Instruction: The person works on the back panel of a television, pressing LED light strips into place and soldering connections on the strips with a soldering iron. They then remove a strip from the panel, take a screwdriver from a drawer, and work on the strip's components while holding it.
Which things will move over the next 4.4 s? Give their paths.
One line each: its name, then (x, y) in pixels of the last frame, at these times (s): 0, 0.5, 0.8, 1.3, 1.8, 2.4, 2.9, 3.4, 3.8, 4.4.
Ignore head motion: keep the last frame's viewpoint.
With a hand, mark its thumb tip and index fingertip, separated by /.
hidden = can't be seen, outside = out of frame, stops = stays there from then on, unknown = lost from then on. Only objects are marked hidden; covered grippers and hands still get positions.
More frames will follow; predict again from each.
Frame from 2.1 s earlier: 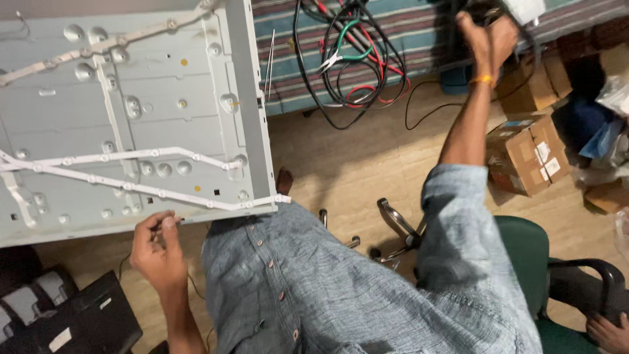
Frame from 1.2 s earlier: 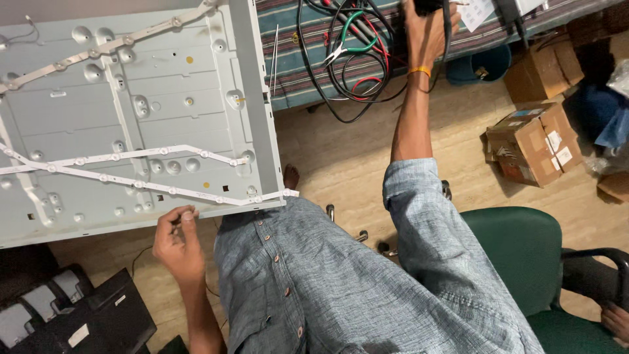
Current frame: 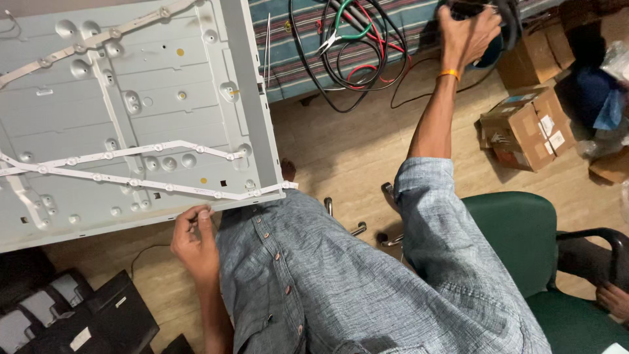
black soldering iron stand: (470, 12) (438, 12) (417, 13) (417, 13) (417, 13) hidden hidden hidden hidden hidden
left hand: (203, 211)/(203, 208) (212, 205)/(209, 201) (223, 202)/(221, 199) (245, 214)/(242, 213) (220, 243)/(219, 242) (169, 299)/(167, 297) (188, 270)/(189, 268) (281, 230)/(277, 224) (326, 212)/(323, 208) (311, 150)/(303, 144)

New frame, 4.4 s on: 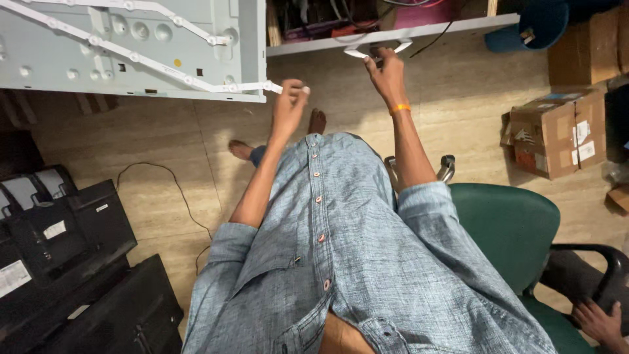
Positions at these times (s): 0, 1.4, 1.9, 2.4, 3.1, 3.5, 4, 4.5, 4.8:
wooden tool drawer with grey front: (391, 24) (390, 53) stops
green-handled screwdriver: hidden (423, 25) (423, 25) (423, 21) (422, 21) (423, 20) (426, 22) (422, 25) (428, 13)
left hand: (316, 74)/(308, 67) (300, 99)/(301, 104) (301, 100)/(302, 105) (303, 97)/(303, 102) (304, 96)/(305, 104) (303, 96)/(305, 103) (299, 95)/(302, 96) (296, 93)/(301, 95) (295, 87)/(297, 91)

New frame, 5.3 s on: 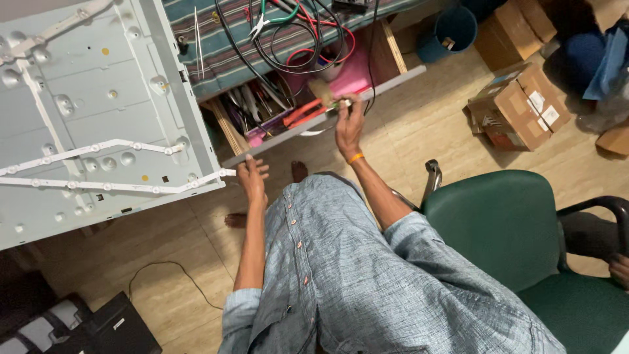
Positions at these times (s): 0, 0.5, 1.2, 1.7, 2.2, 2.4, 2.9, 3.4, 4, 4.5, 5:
wooden tool drawer with grey front: (313, 96) (305, 76) hidden hidden hidden hidden hidden hidden hidden hidden hidden
green-handled screwdriver: (336, 105) (312, 127) (307, 128) (194, 157) (110, 205) (102, 217) (83, 255) (92, 257) (87, 256) (86, 268) (94, 267)
left hand: (246, 147)/(253, 151) (270, 145)/(275, 141) (289, 155)/(291, 161) (168, 187)/(193, 177) (92, 233)/(108, 223) (90, 241)/(99, 235) (81, 256)/(88, 256) (74, 268)/(91, 267) (79, 264)/(89, 263) (86, 261)/(82, 261) (100, 257)/(95, 260)
right hand: (343, 93)/(343, 87) (325, 110)/(321, 105) (307, 123)/(304, 105) (201, 149)/(204, 139) (121, 189)/(130, 180) (112, 204)/(124, 193) (95, 241)/(110, 229) (102, 239)/(111, 236) (98, 237)/(109, 231) (97, 254)/(113, 239) (104, 255)/(118, 242)

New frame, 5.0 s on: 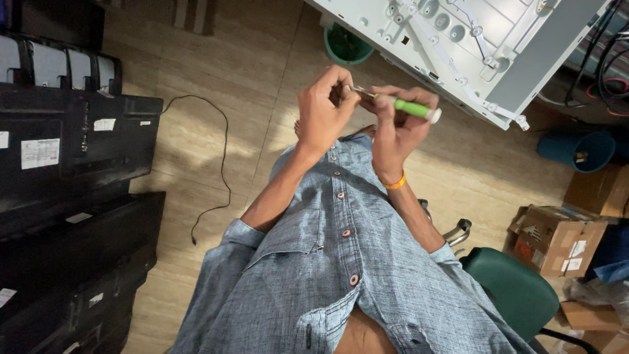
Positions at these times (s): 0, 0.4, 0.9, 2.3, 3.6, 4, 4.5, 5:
green-handled screwdriver: (395, 102) (399, 91) (388, 92) (400, 97) outside outside outside outside
white LED backlight strip: (433, 53) (433, 53) (433, 53) (433, 53) (433, 53) (433, 53) (433, 53) (387, 13)
left hand: (351, 89)/(347, 87) (351, 90)/(354, 92) (349, 89)/(351, 92) (348, 93)/(346, 93) (333, 26)/(320, 17) outside outside outside
right hand: (384, 95)/(402, 96) (405, 83)/(397, 85) (399, 83)/(381, 94) (397, 89)/(404, 90) outside outside outside outside

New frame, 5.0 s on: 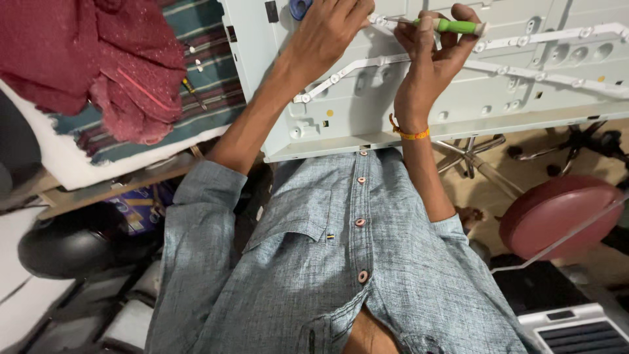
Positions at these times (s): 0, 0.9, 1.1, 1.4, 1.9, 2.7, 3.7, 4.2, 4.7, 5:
green-handled screwdriver: (440, 25) (506, 99) (539, 223) (527, 215) (490, 220) (451, 225) (490, 240) (494, 240) (490, 238) (488, 238)
white LED backlight strip: (501, 70) (393, 27) (409, 122) (553, 128) (583, 187) (392, 180) (365, 198) stops
left hand: (361, 24)/(367, 7) (376, 80)/(380, 51) (380, 317)/(411, 313) outside outside (494, 199)/(507, 184) (463, 210)/(471, 207) (460, 206)/(469, 203) stops
right hand: (429, 23)/(457, 9) (502, 78)/(524, 66) (538, 183)/(583, 182) (526, 198)/(531, 198) (538, 185)/(537, 180) (447, 231)/(442, 220) (479, 225)/(496, 235) (482, 226)/(496, 231) (479, 224)/(489, 228) (477, 224)/(487, 229)

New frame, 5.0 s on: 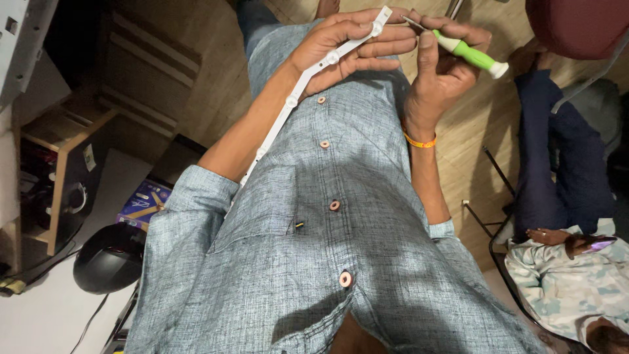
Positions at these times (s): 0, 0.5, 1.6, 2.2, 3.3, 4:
green-handled screwdriver: (458, 47) (435, 62) (425, 72) (428, 73) (426, 74) (424, 77)
left hand: (367, 24)/(400, 13) (362, 25)/(396, 19) (366, 37)/(396, 32) (368, 37)/(398, 34) stops
right hand: (424, 35)/(447, 32) (407, 47)/(428, 48) (402, 57)/(420, 60) (403, 58)/(421, 60) (402, 55)/(418, 61) (400, 57)/(415, 65)

